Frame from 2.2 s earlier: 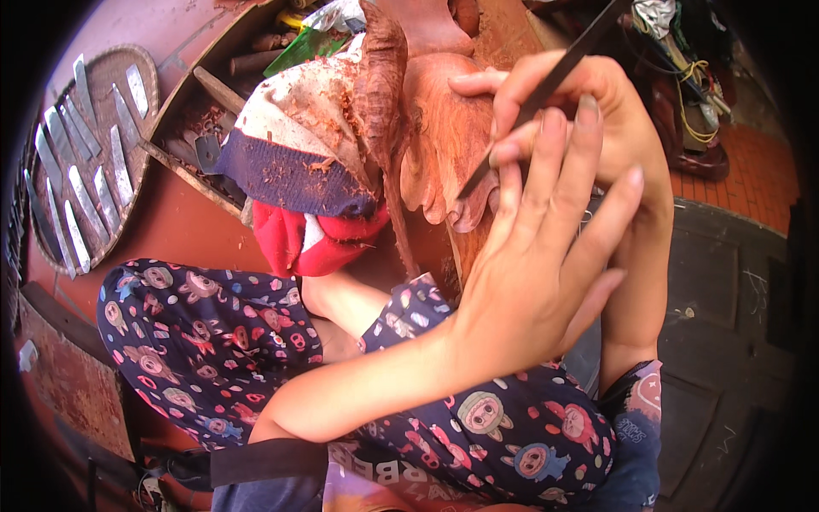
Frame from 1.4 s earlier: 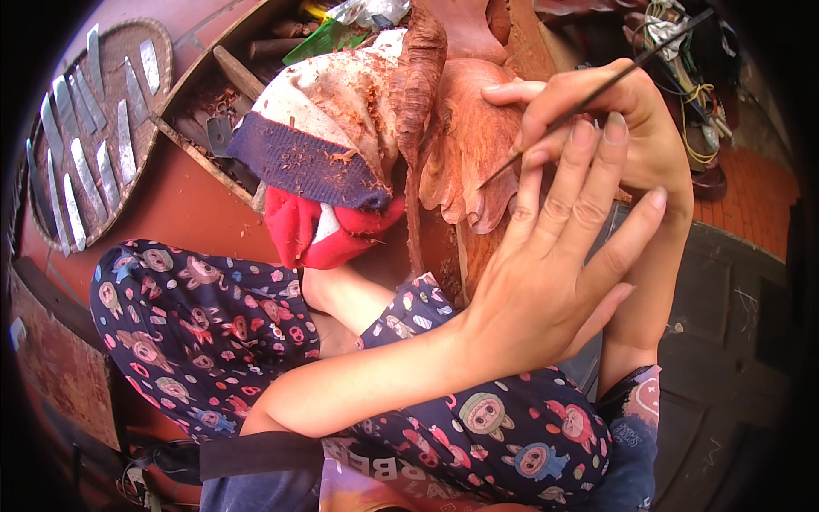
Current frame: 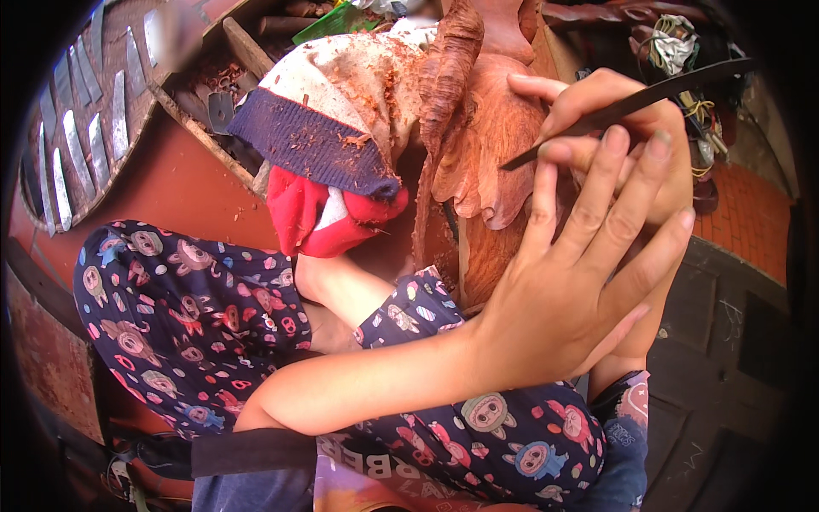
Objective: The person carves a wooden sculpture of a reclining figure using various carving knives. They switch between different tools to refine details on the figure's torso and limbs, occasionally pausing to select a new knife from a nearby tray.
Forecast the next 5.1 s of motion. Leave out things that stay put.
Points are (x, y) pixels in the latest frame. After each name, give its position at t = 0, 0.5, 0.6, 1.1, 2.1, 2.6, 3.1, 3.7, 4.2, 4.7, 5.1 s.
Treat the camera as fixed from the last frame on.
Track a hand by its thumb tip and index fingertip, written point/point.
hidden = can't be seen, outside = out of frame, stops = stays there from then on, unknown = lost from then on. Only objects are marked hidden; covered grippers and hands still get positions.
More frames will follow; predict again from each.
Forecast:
long narrow flat-tipped steel blade: (624, 108) (596, 61) (603, 82) (614, 49) (619, 83) (669, 116) (630, 112) (614, 56) (109, 26) (115, 32) (119, 26)
short wide angle-tipped steel blade: (99, 151) (99, 151) (99, 151) (99, 151) (99, 151) (99, 151) (99, 151) (99, 151) (99, 151) (99, 151) (102, 122)
left hand: (618, 301)/(670, 213) (635, 279)/(680, 188) (635, 290)/(681, 198) (643, 283)/(679, 173) (630, 288)/(671, 190) (621, 376)/(671, 293) (595, 304)/(642, 222) (534, 142)/(514, 108) (113, 17)/(111, 17) (135, 17)/(126, 27) (116, 135)/(99, 128)
right hand: (554, 143)/(547, 130) (535, 119)/(536, 106) (527, 127)/(533, 112) (532, 102)/(541, 96) (534, 125)/(545, 103) (642, 119)/(637, 101) (539, 133)/(546, 125) (491, 244)/(473, 206) (533, 270)/(523, 226) (570, 249)/(561, 211) (571, 277)/(564, 250)

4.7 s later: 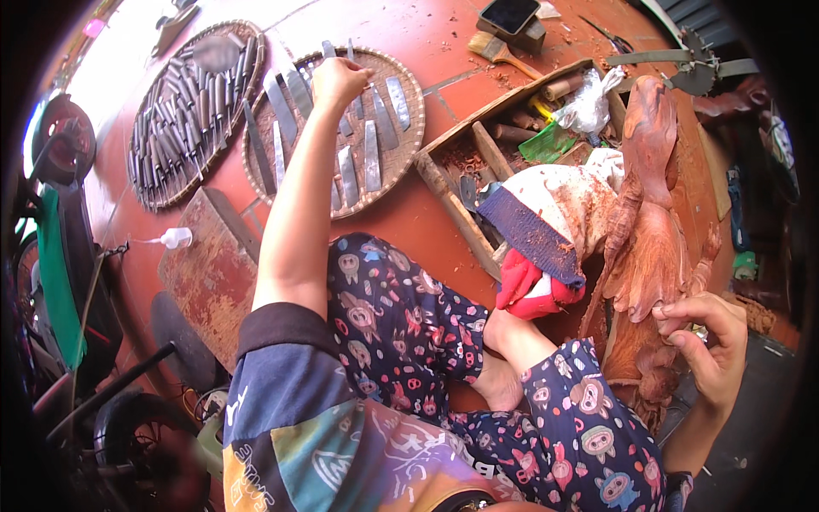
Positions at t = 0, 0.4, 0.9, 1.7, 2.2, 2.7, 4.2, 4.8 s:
short wide angle-tipped steel blade: (348, 175) (348, 152) (524, 245) (702, 266) (707, 261) (708, 255) (712, 254) (777, 271)
left hand: (370, 73)/(360, 77) (351, 164)/(333, 151) (467, 203)/(473, 192) (682, 410)/(705, 308) (681, 377)/(683, 265) (679, 383)/(675, 259) (698, 383)/(699, 261) (652, 354)/(669, 305)
right hand: (668, 338)/(668, 312) (664, 356)/(662, 336) (692, 381)/(684, 266) (661, 275)/(661, 266) (664, 260)/(661, 258) (663, 256)/(659, 246) (671, 252)/(670, 245) (759, 282)/(751, 243)

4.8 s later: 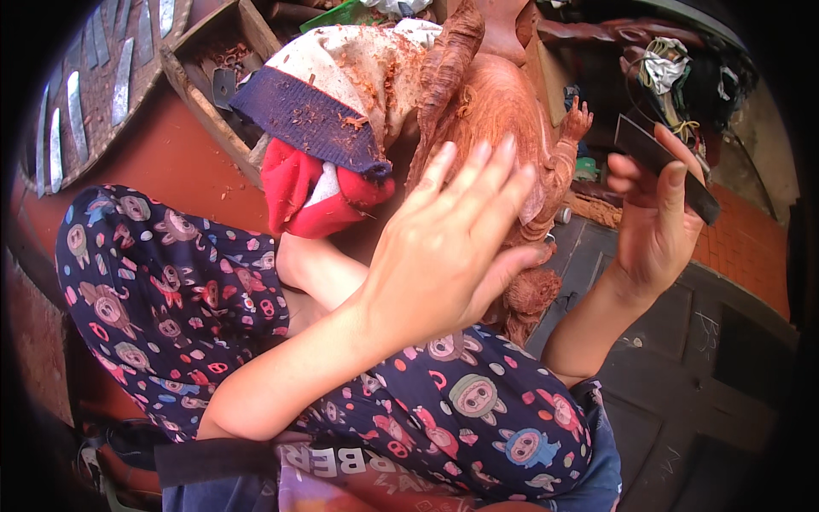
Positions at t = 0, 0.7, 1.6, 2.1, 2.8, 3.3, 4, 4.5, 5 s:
short wide angle-tipped steel blade: (665, 168) (708, 183) (88, 110) (93, 114) stops
wide round-ended steel blade: hidden hidden (62, 122) (44, 136) (654, 204) (589, 160) (578, 130) (590, 111) (584, 100)
left hand: (523, 258)/(540, 189) (509, 179)/(490, 93) (106, 119)/(93, 130) (61, 154)/(48, 162) (560, 377)/(603, 307) (590, 335)/(651, 239) (601, 286)/(654, 190) (619, 268)/(649, 141) (621, 256)/(651, 130)
right hand: (676, 166)/(654, 124) (731, 206)/(720, 172) (509, 248)/(494, 210) (529, 247)/(513, 210) (655, 190)/(597, 159) (530, 162)/(518, 139) (533, 136)/(513, 124) (550, 127)/(525, 100) (542, 120)/(513, 100)

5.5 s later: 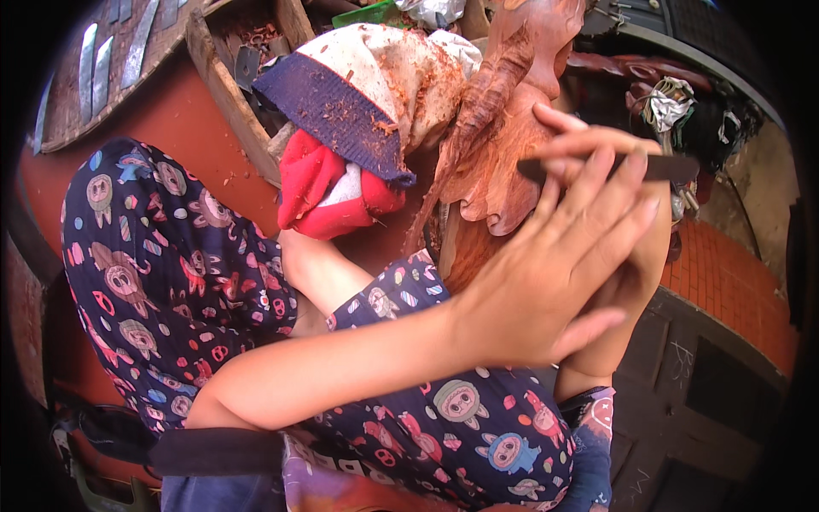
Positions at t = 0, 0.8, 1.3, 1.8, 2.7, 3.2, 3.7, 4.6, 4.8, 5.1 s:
wide round-ended steel blade: (608, 168) (601, 156) (609, 131) (601, 150) (624, 115) (626, 141) (626, 177) (604, 230) (593, 222) (568, 278)
right hand: (562, 178)/(551, 157) (558, 162)/(547, 132) (563, 125)/(550, 103) (555, 146)/(546, 118) (579, 111)/(573, 89) (618, 133)/(610, 113) (618, 177)/(609, 150) (563, 195)/(568, 190) (553, 185)/(556, 177) (515, 273)/(535, 261)

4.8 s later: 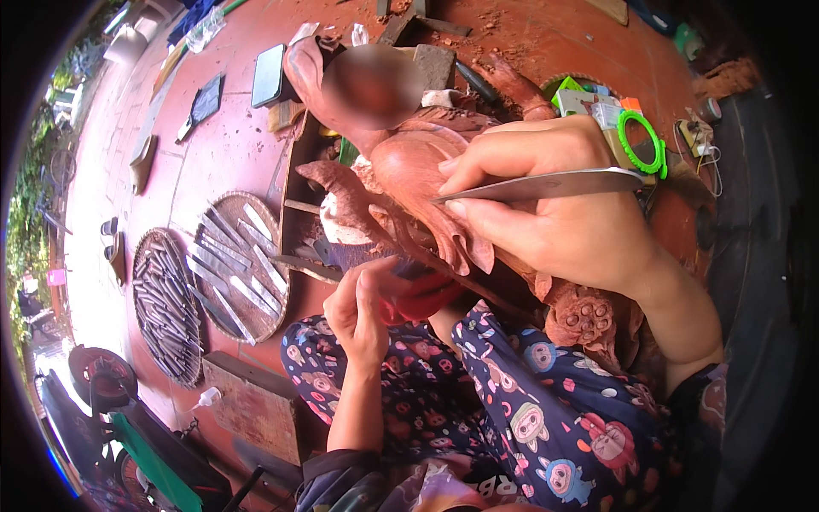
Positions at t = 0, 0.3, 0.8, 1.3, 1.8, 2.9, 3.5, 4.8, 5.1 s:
wide round-ended steel blade: (540, 186) (539, 287) (239, 317) (259, 321) stops
long dark pointed steel blade: (215, 311) (215, 311) (215, 311) (215, 311) (214, 304) (599, 174) (607, 189) (650, 164) (641, 207)
left hand: (364, 271)/(391, 260) (457, 307)/(439, 272) (262, 329)/(259, 333) (265, 325)/(262, 337) (231, 312)/(222, 311) (603, 360)/(609, 336) (622, 273)/(625, 167) (606, 336)/(595, 260) (459, 351)/(468, 345)
right hand: (462, 199)/(462, 187) (480, 311)/(475, 297) (482, 309)/(464, 281) (491, 298)/(472, 282) (488, 302)/(472, 290) (490, 195)/(464, 159) (486, 208)/(487, 198) (499, 212)/(500, 203) (500, 227)/(496, 218)

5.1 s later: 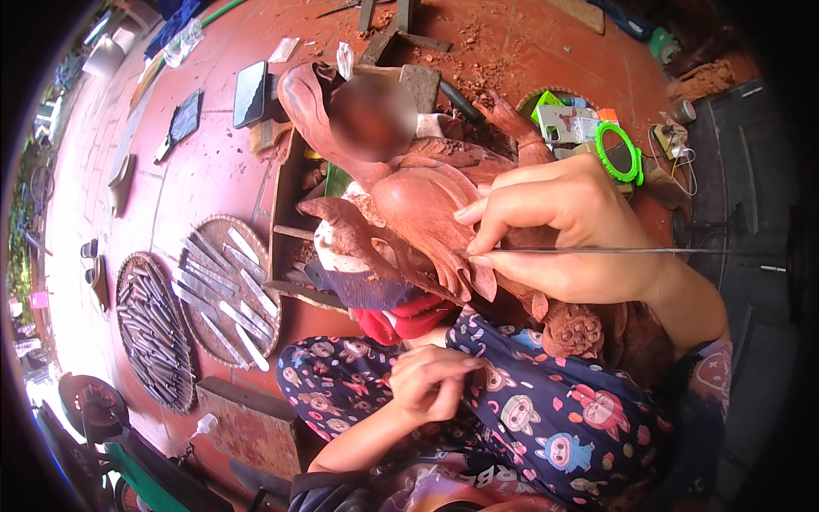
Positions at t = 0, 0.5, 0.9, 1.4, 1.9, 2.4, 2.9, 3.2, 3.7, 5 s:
long dark pointed steel blade: (627, 251) (611, 261) (618, 237) (626, 273) (624, 284) (632, 260) (629, 241) (630, 241) (638, 253) (643, 252)
left hand: (456, 365)/(466, 360) (421, 318)/(423, 310) (421, 319)/(426, 310) (420, 321)/(426, 309) (421, 323)/(426, 310) (422, 322)/(427, 310) (423, 319)/(430, 310) stops
right hand: (494, 256)/(490, 248) (493, 257)/(489, 252) (503, 254)/(490, 251) (501, 259)/(495, 264) (503, 262)/(505, 272) (509, 267)/(510, 268) (510, 275)/(508, 271) (505, 265)/(502, 260) (508, 270)/(507, 266) (507, 263)/(517, 267)

